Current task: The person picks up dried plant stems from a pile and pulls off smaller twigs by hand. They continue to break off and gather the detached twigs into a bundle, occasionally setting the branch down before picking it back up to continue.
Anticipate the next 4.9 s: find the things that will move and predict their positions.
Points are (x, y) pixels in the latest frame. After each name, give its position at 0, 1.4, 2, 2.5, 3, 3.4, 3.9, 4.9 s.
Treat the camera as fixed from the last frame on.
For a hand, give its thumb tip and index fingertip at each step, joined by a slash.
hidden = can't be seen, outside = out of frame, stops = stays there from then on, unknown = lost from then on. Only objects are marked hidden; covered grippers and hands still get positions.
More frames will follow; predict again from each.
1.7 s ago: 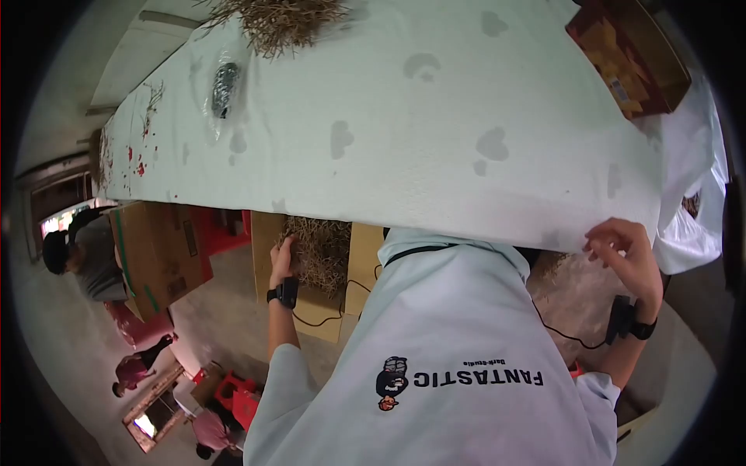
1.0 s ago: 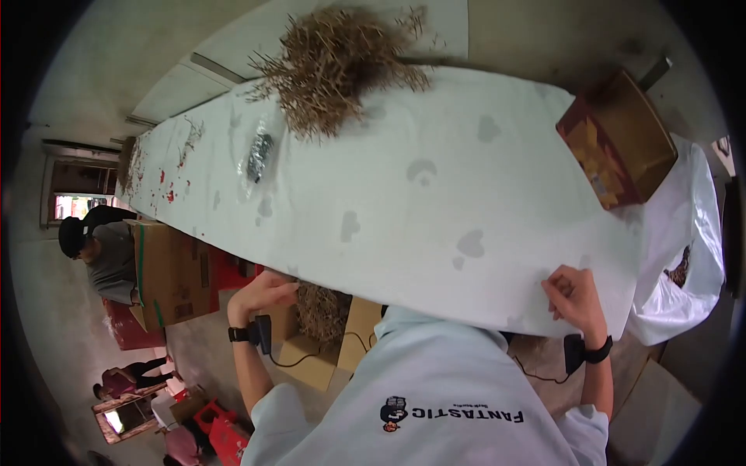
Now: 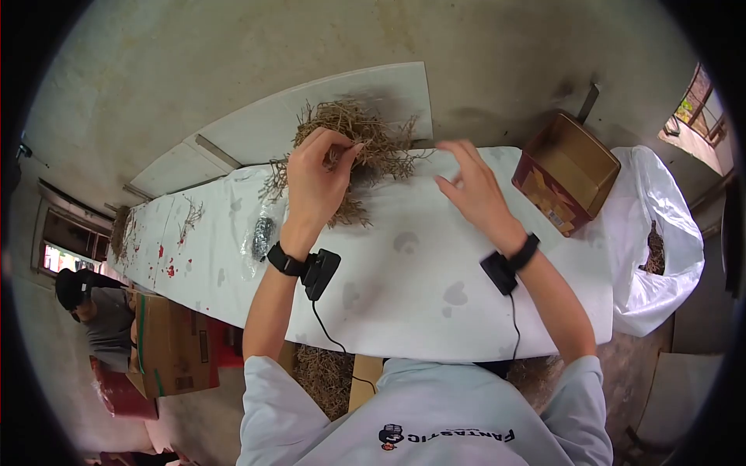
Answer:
pile of dried plant stems: (340, 157) (343, 182) (353, 161) (381, 166) (366, 166) stops
dried branch with twigs: hidden (543, 189) (519, 235) (538, 267) (537, 243) (522, 226) (522, 227) (519, 241)
left hand: (356, 146)/(348, 147) (423, 170)/(416, 140) (373, 155)/(367, 138) (392, 159)/(390, 142) (500, 249)/(506, 220) (487, 237)/(489, 217) (483, 228)/(491, 205) (487, 238)/(484, 227)
right hand: (439, 180)/(443, 150) (578, 136)/(569, 132) (571, 230)/(573, 227) (591, 281)/(596, 270) (528, 237)/(520, 219) (506, 217)/(506, 205) (502, 231)/(504, 228) (498, 237)/(496, 230)

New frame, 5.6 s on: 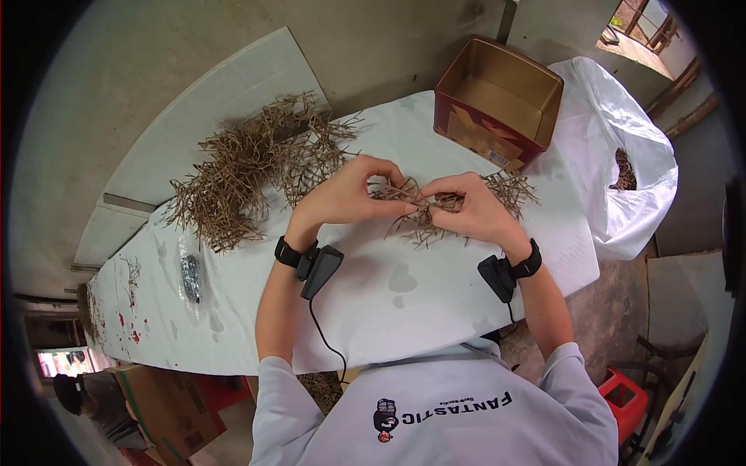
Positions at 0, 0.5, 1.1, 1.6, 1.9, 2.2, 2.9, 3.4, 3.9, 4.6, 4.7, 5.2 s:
dried branch with twigs: (449, 207) (458, 201) (453, 204) (452, 206) (454, 214) (445, 235) (448, 207) (449, 205) (450, 207) (458, 202) (457, 205) (455, 213)
bundle of detached twigs: hidden hidden hidden hidden (403, 192) (307, 144) (375, 163) (373, 161) (382, 168) (396, 174) (397, 174) (387, 176)
left hand: (412, 208)/(407, 191) (429, 196)/(420, 191) (402, 200)/(393, 191) (414, 185)/(399, 188) (408, 183)/(389, 190) (321, 128)/(315, 146) (411, 191)/(371, 184) (402, 177)/(364, 175) (422, 183)/(380, 176) (417, 184)/(393, 181) (404, 184)/(387, 180) (386, 183)/(386, 180)
right hand: (436, 213)/(423, 201) (438, 200)/(438, 190) (422, 207)/(424, 197) (419, 209)/(424, 204) (418, 223)/(428, 223) (418, 240)/(427, 240) (445, 182)/(436, 180) (443, 187)/(441, 175) (442, 195)/(439, 178) (438, 190)/(439, 180) (436, 197)/(438, 188) (438, 205)/(444, 210)

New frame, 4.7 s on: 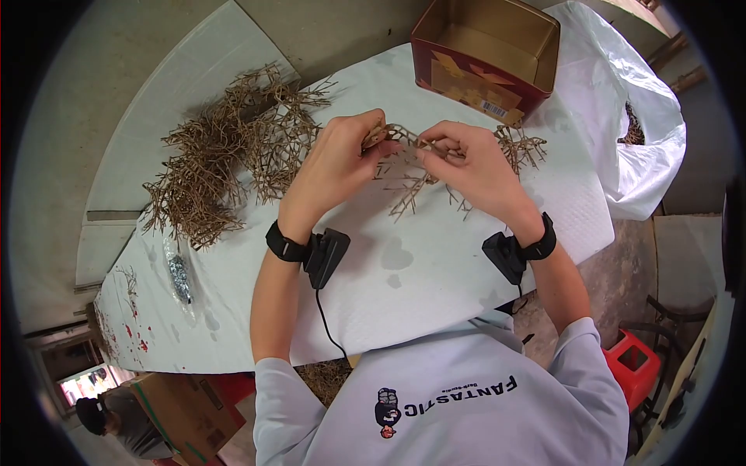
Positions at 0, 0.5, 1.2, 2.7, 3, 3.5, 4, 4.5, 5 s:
dried branch with twigs: (449, 165) (447, 175) (450, 169) (483, 151) (471, 157) (455, 162) (481, 163) (436, 160) (444, 161)
bundle of detached twigs: (374, 136) (364, 139) (312, 122) (403, 168) (390, 167) (375, 147) (284, 116) (349, 122) (393, 155)
left hand: (384, 146)/(362, 144) (364, 147)/(363, 145) (365, 126)/(332, 119) (421, 158)/(402, 159) (380, 164)/(382, 157) (354, 157)/(369, 147) (296, 119)/(282, 135) (396, 124)/(374, 136) (429, 163)/(399, 164)
right hand: (424, 158)/(425, 148) (426, 167)/(436, 173) (434, 145)/(429, 151) (464, 113)/(473, 116) (463, 126)/(480, 129) (446, 146)/(462, 149) (492, 148)/(507, 148) (454, 108)/(432, 130) (456, 102)/(428, 125)

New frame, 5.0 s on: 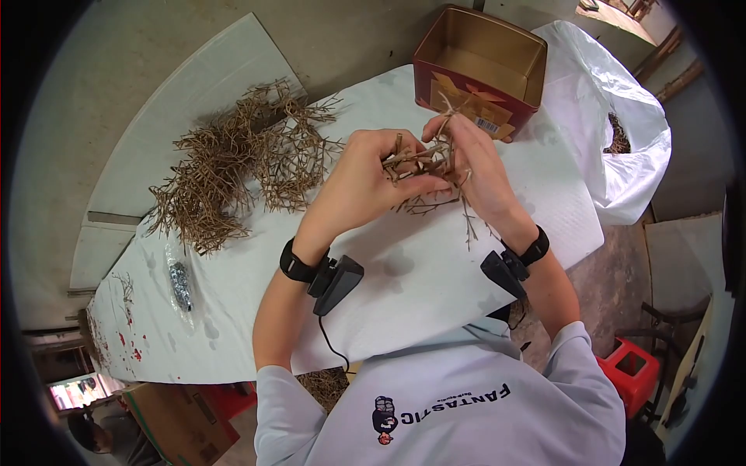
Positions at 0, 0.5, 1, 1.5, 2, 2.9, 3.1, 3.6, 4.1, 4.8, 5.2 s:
dried branch with twigs: (445, 169) (464, 159) (473, 152) (487, 171) (475, 158) (490, 155) (480, 154) (451, 176) (440, 185) (462, 175) (522, 192)
bundle of detached twigs: (400, 163) (383, 152) (368, 137) (286, 117) (346, 126) (409, 170) (396, 163) (376, 158) (332, 123) (384, 153) (269, 123)
left hand: (432, 170)/(405, 171) (412, 160)/(399, 167) (385, 140)/(388, 143) (305, 111)/(307, 113) (383, 117)/(375, 131) (433, 185)/(425, 180) (419, 183)/(410, 177) (406, 177)/(397, 174) (380, 124)/(361, 136) (422, 168)/(389, 167) (306, 116)/(296, 124)
right hand: (455, 117)/(430, 137) (448, 129)/(455, 153) (448, 145)/(445, 139) (480, 173)/(473, 171) (501, 114)/(471, 120) (523, 113)/(503, 114) (480, 161)/(486, 136) (447, 185)/(447, 165) (440, 176)/(459, 169) (446, 179)/(466, 176) (508, 161)/(521, 162)

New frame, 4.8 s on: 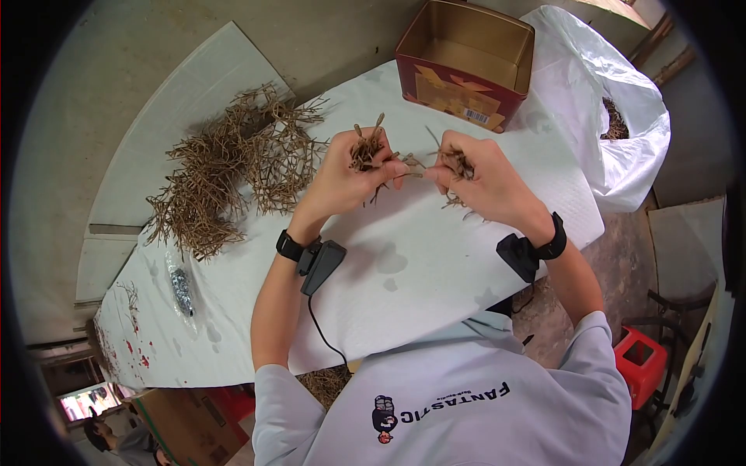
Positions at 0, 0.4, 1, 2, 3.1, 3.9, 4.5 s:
dried branch with twigs: (449, 169) (513, 182) (457, 193) (452, 173) (434, 185) (479, 244) (457, 169)
bundle of detached twigs: (367, 151) (253, 129) (390, 166) (392, 158) (398, 161) (288, 134) (354, 145)
left hand: (407, 164)/(373, 165) (289, 119)/(280, 128) (435, 198)/(413, 176) (406, 170)/(389, 150) (402, 166)/(390, 158) (313, 124)/(307, 123) (396, 138)/(387, 150)
right hand: (433, 173)/(453, 169) (497, 152)/(510, 152) (454, 120)/(457, 122) (440, 194)/(449, 176) (417, 190)/(425, 179) (457, 231)/(461, 234) (464, 136)/(448, 140)

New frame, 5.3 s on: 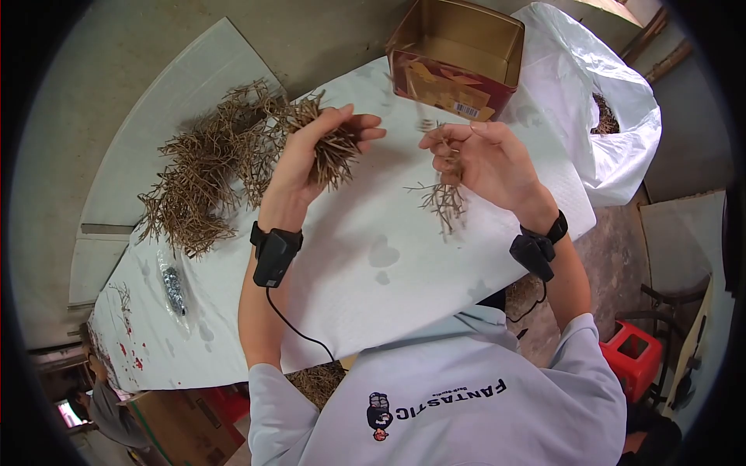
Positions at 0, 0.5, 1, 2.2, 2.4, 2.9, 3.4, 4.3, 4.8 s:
dried branch with twigs: (445, 175) (449, 155) (439, 186) (443, 219) (431, 226) (415, 132) (405, 107) (416, 96) (422, 104)
bundle of detached twigs: (326, 142) (367, 148) (368, 150) (368, 177) (336, 180) (292, 120) (367, 134) (389, 150) (392, 166)
left hand: (346, 107)/(353, 116) (414, 163)/(385, 167) (412, 153)/(380, 150) (397, 200)/(378, 189) (366, 200)/(346, 195) (330, 117)/(314, 90) (392, 142)/(369, 121) (409, 157)/(400, 141) (387, 167)/(397, 151)
right hand: (463, 132)/(432, 144) (442, 131)/(439, 130) (429, 149)/(431, 141) (470, 197)/(487, 206) (464, 196)/(478, 204) (443, 115)/(432, 118) (410, 118)/(400, 119) (434, 104)/(421, 108) (441, 98)/(418, 102)

